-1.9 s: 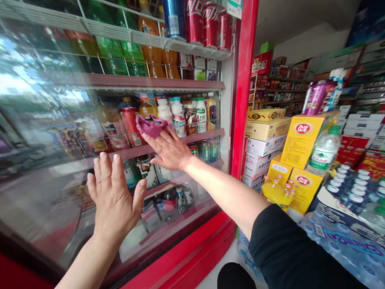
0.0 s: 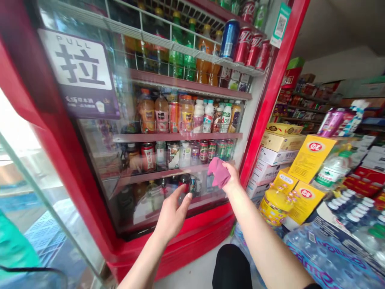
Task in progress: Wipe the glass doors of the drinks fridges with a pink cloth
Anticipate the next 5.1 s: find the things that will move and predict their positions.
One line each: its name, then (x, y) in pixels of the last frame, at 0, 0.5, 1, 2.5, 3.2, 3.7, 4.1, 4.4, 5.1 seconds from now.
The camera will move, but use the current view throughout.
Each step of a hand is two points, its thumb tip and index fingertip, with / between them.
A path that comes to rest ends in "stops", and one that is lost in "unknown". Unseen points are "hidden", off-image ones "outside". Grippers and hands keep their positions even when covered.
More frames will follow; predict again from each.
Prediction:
pink cloth: (218, 173) (189, 259) (170, 286) outside (172, 275) (172, 278) (171, 265) (173, 276) (163, 284)
left hand: (190, 193)/(188, 185) (182, 268)/(186, 256) (166, 257)/(164, 267) (169, 265)/(168, 283) outside (147, 271)/(148, 270) (136, 278)/(137, 273) outside/(145, 269) (157, 254)/(157, 260)
right hand: (222, 164)/(219, 160) (192, 228)/(178, 240) (191, 250)/(177, 258) (179, 259)/(177, 267) (196, 246)/(195, 251) (194, 256)/(195, 253) (197, 246)/(197, 246) (181, 259)/(179, 259) (194, 246)/(178, 263)

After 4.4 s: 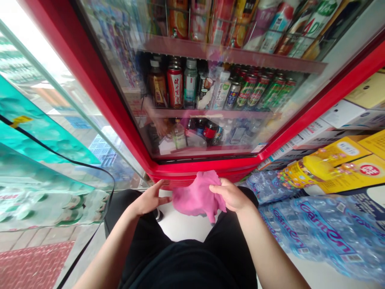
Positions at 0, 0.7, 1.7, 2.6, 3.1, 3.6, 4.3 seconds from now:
pink cloth: (200, 197) (190, 198) (191, 198) (210, 212) (194, 197) (191, 189) hidden
left hand: (173, 200)/(175, 185) (186, 179)/(185, 183) (182, 203)/(183, 199) (207, 213)/(200, 218) (186, 189)/(185, 194) (186, 187)/(183, 187) unknown
right hand: (208, 188)/(205, 187) (217, 182)/(201, 188) (202, 199)/(200, 198) (203, 188)/(192, 199) (206, 193)/(203, 184) (203, 187)/(201, 184) unknown

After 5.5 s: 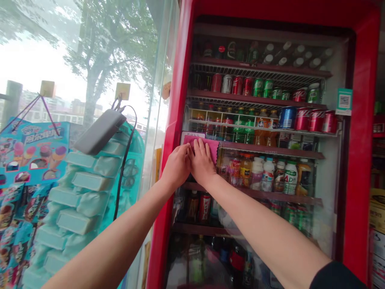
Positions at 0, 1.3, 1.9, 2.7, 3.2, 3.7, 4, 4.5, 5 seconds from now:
pink cloth: (202, 149) (222, 148) (282, 146) (272, 151) (335, 156) (314, 172) (273, 165) (241, 166) (306, 170)
left hand: (187, 154)/(192, 147) (208, 162)/(203, 143) (234, 167)/(232, 148) (260, 171)/(259, 151) (269, 175)/(270, 156) (264, 176)/(257, 157) (248, 174)/(242, 156) (231, 178)/(228, 159) (252, 183)/(249, 163)
right hand: (190, 157)/(188, 145) (208, 158)/(209, 141) (258, 152)/(270, 138) (256, 160)/(259, 144) (314, 154)/(330, 145) (310, 168)/(309, 160) (261, 167)/(262, 154) (230, 174)/(229, 160) (291, 173)/(297, 159)

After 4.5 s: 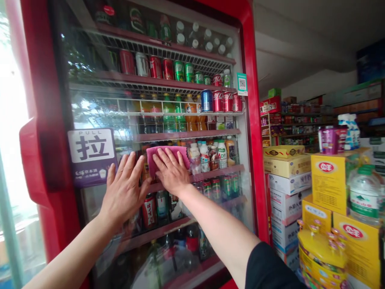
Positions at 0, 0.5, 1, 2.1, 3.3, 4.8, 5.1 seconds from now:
pink cloth: (168, 159) (225, 147) (238, 159) (250, 176) (142, 135) (111, 190) (129, 224)
left hand: (150, 178)/(144, 157) (177, 174)/(172, 155) (183, 175)/(180, 155) (183, 184)/(182, 164) (120, 213)/(110, 190) (92, 242)/(73, 220) (93, 248)/(72, 224)
right hand: (156, 172)/(153, 156) (216, 153)/(219, 140) (231, 158)/(240, 150) (242, 175)/(250, 169) (130, 148)/(127, 128) (97, 217)/(81, 204) (125, 252)/(104, 250)

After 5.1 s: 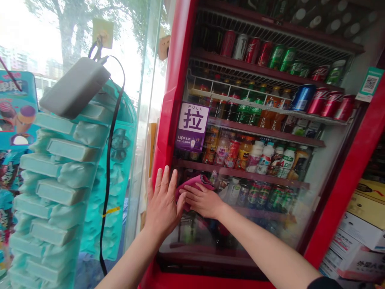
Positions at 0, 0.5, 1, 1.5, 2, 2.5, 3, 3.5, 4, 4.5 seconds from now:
pink cloth: (195, 187) (237, 135) (208, 149) (195, 115) (191, 116) (190, 136) (192, 132) (191, 185) (200, 284) outside
left hand: (183, 192)/(177, 170) (188, 192)/(182, 170) (190, 193)/(184, 171) (181, 190)/(174, 168) (176, 192)/(168, 170) (179, 192)/(172, 170) (180, 193)/(173, 169) (184, 181)/(179, 171) (194, 263)/(195, 253) outside
right hand: (189, 205)/(179, 196) (219, 143)/(226, 125) (200, 159)/(193, 147) (178, 124)/(171, 113) (182, 125)/(173, 117) (176, 144)/(169, 147) (177, 142)/(172, 148) (194, 173)/(188, 164) (209, 263)/(206, 255) outside

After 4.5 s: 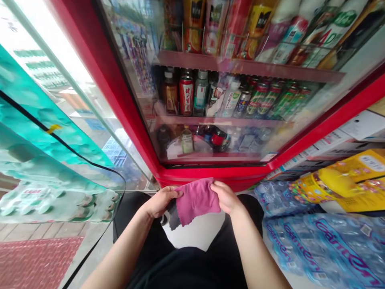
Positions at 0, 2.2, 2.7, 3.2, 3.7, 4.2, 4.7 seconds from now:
pink cloth: (192, 201) (206, 183) (199, 179) outside (133, 41) hidden outside
left hand: (185, 196)/(183, 197) (205, 188)/(206, 184) (210, 206)/(215, 186) (137, 88)/(92, 12) (83, 47)/outside (36, 21)/outside outside
right hand: (208, 184)/(206, 185) (204, 184)/(204, 187) (206, 171)/(201, 178) outside (135, 76)/(104, 43) unknown

